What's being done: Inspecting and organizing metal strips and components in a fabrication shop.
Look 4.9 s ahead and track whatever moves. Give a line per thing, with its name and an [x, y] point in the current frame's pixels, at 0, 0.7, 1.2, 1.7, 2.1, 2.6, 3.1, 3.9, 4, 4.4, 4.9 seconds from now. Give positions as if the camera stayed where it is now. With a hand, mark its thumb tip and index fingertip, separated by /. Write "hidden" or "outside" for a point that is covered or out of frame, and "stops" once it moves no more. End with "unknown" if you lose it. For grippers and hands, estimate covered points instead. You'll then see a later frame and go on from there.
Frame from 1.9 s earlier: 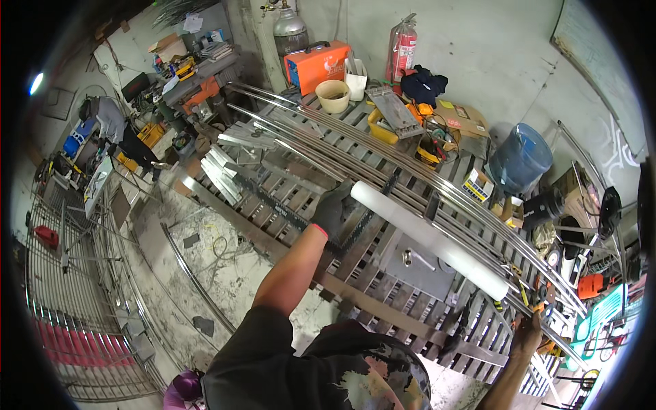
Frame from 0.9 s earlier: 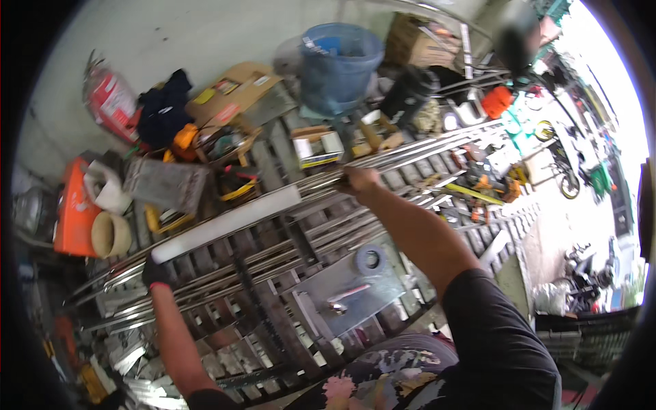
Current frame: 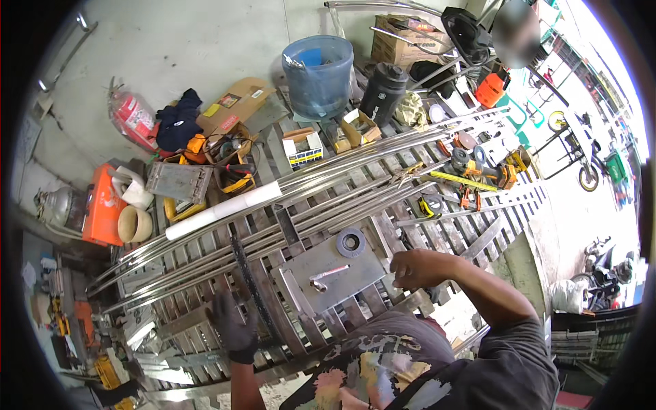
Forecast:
left hand: [249, 308]/[223, 292] [337, 358]/[317, 342] [349, 372]/[330, 359] [323, 367]/[293, 369] [306, 355]/[274, 361] [300, 355]/[275, 354] [274, 372]/[252, 377] [283, 344]/[270, 329] [281, 345]/[269, 331] [286, 308]/[278, 296] [287, 297]/[282, 283]
right hand: [398, 287]/[396, 275] [468, 291]/[467, 280] [446, 286]/[448, 277] [448, 266]/[442, 243] [449, 273]/[448, 256] [450, 272]/[445, 249] [442, 249]/[446, 242] [449, 257]/[454, 256] [448, 258]/[453, 258] stops

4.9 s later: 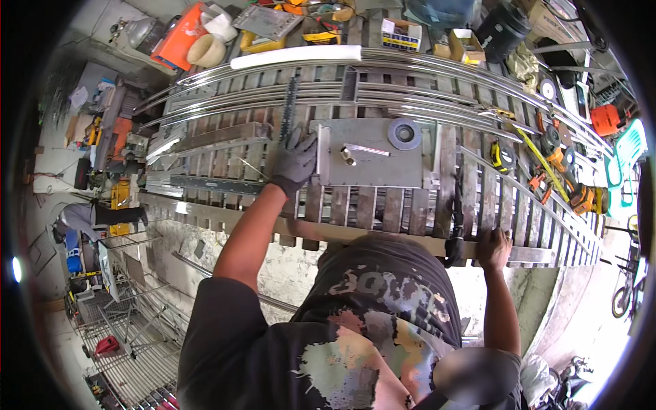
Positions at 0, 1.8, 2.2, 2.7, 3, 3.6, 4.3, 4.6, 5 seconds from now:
left hand: [314, 159]/[317, 144] [316, 188]/[311, 156] [312, 186]/[315, 163] [307, 179]/[312, 158] [307, 182]/[313, 160] [324, 191]/[319, 157] [326, 191]/[319, 160] [324, 188]/[311, 158] [323, 186]/[309, 153]
right hand: [488, 233]/[490, 238] [433, 184]/[433, 179] [441, 196]/[439, 181] [435, 197]/[435, 177] [440, 198]/[435, 179] [447, 195]/[438, 179] [441, 200]/[438, 166] [445, 203]/[439, 179] [493, 219]/[503, 209]

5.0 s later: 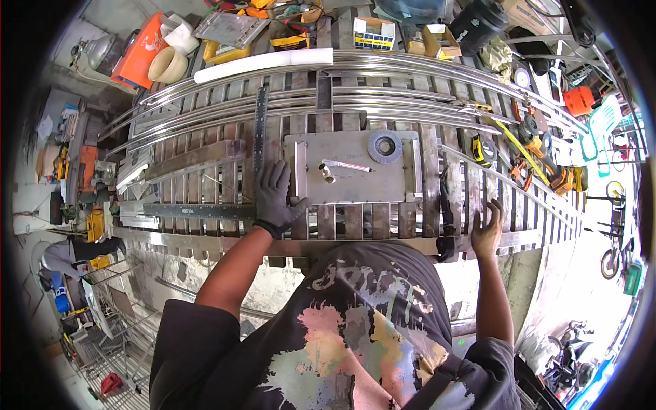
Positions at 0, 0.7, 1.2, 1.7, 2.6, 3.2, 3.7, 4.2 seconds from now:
long flat metal bar: [308, 248] [308, 248] [308, 248] [308, 248] [308, 248] [308, 248] [352, 238] [374, 222]
black welding torch: [447, 218] [447, 218] [447, 218] [447, 218] [447, 218] [457, 226] [515, 298] [474, 252]
left hand: [307, 200]/[288, 166] [304, 198]/[284, 167] [304, 197]/[286, 165] [305, 197]/[287, 166] [300, 195]/[287, 164] [307, 215]/[284, 183] [357, 254]/[346, 233] [362, 247]/[352, 230]
right hand: [480, 212]/[489, 202] [478, 218]/[479, 217] [481, 220]/[481, 218] [480, 221]/[481, 217] [472, 218]/[481, 212] [451, 249]/[462, 239] [503, 303]/[510, 305] [464, 264]/[472, 260]

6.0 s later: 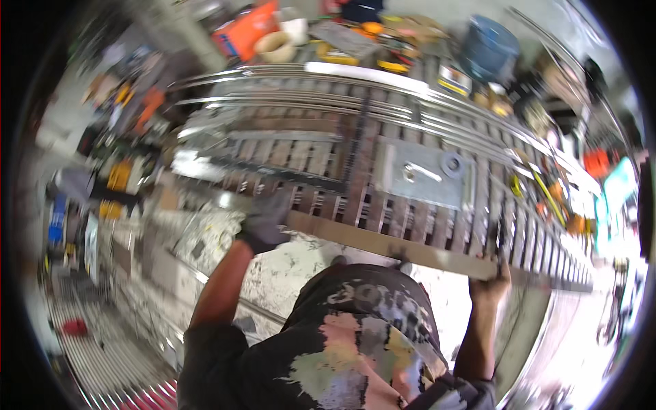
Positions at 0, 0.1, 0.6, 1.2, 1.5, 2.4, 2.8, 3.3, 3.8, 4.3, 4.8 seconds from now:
long flat metal bar: [354, 239] [360, 241] [348, 266] [373, 284] [384, 289] [368, 277] [366, 276] [358, 278] stops
left hand: [295, 232]/[295, 190] [268, 224]/[265, 185] [251, 228]/[248, 215] [254, 234]/[251, 222] [261, 255]/[258, 244] [258, 272]/[257, 264] [263, 272]/[262, 265] [267, 271]/[268, 265] stops
right hand: [503, 261]/[495, 258] [507, 268]/[498, 265] [488, 301]/[481, 299] [481, 304]/[478, 303] [486, 297]/[482, 295] [480, 275]/[474, 271] [480, 278]/[473, 272] [476, 284]/[469, 280] [467, 284]/[461, 281] stops

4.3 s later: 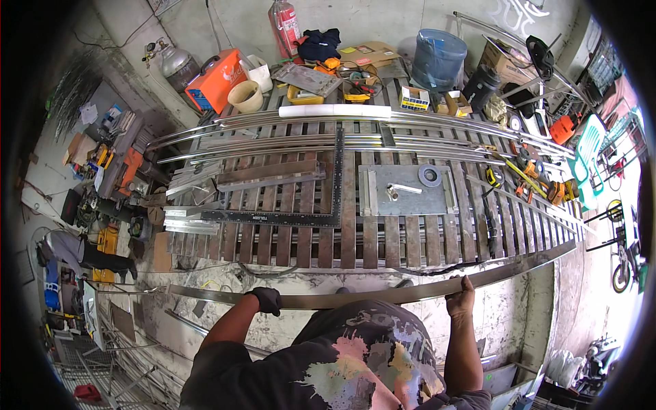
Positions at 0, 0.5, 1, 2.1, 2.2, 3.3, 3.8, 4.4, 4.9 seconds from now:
long flat metal bar: [369, 297] [369, 297] [369, 296] [372, 294] [373, 295] [379, 296] [486, 276] [496, 316] [527, 334]
left hand: [276, 316]/[275, 309] [275, 317]/[277, 311] [275, 316]/[275, 311] [275, 314]/[271, 307] [275, 314]/[271, 307] [286, 312]/[282, 303] [316, 294]/[313, 290] [381, 305]/[377, 299] [478, 320]/[478, 316]
right hand: [466, 275]/[460, 275] [466, 274]/[459, 272] [466, 273]/[459, 272] [464, 272]/[458, 270] [464, 272]/[458, 270] [462, 278]/[454, 274] [489, 284]/[480, 277] [516, 308]/[512, 307] [596, 342]/[588, 338]

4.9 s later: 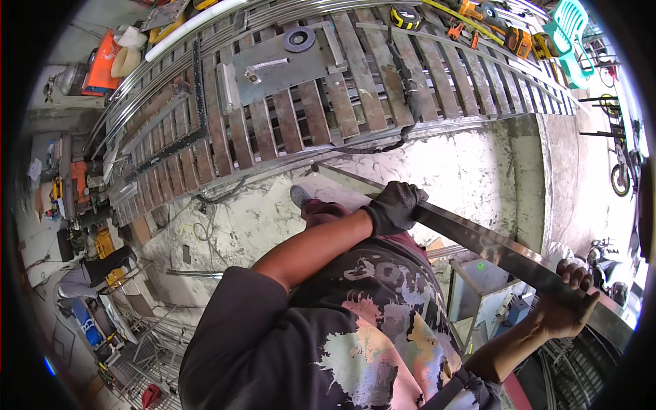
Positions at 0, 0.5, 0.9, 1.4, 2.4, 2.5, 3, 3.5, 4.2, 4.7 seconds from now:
long flat metal bar: [487, 243] [457, 241] [420, 186] [357, 205] [295, 153] [300, 150] [386, 153] [392, 150] [317, 159] [349, 215]
silver locking pliers: [306, 171] [306, 171] [306, 171] [190, 260] [169, 180] [169, 176] [178, 177] [161, 173] [160, 179] hidden
left hand: [419, 211]/[417, 206] [405, 235]/[421, 204] [257, 231]/[251, 233] [225, 242]/[210, 223] [170, 191]/[165, 187] [169, 186]/[166, 181] [175, 190]/[169, 187] [161, 193]/[153, 192] [181, 171]/[182, 175] [239, 133]/[229, 111]
right hand: [595, 294]/[584, 282] [516, 261]/[481, 241] [572, 178]/[539, 176] [614, 142]/[589, 137] [590, 160]/[573, 158] [579, 162]/[560, 159] [555, 160]/[536, 158] [564, 155]/[553, 141] [580, 167]/[567, 166] [558, 207]/[533, 201]

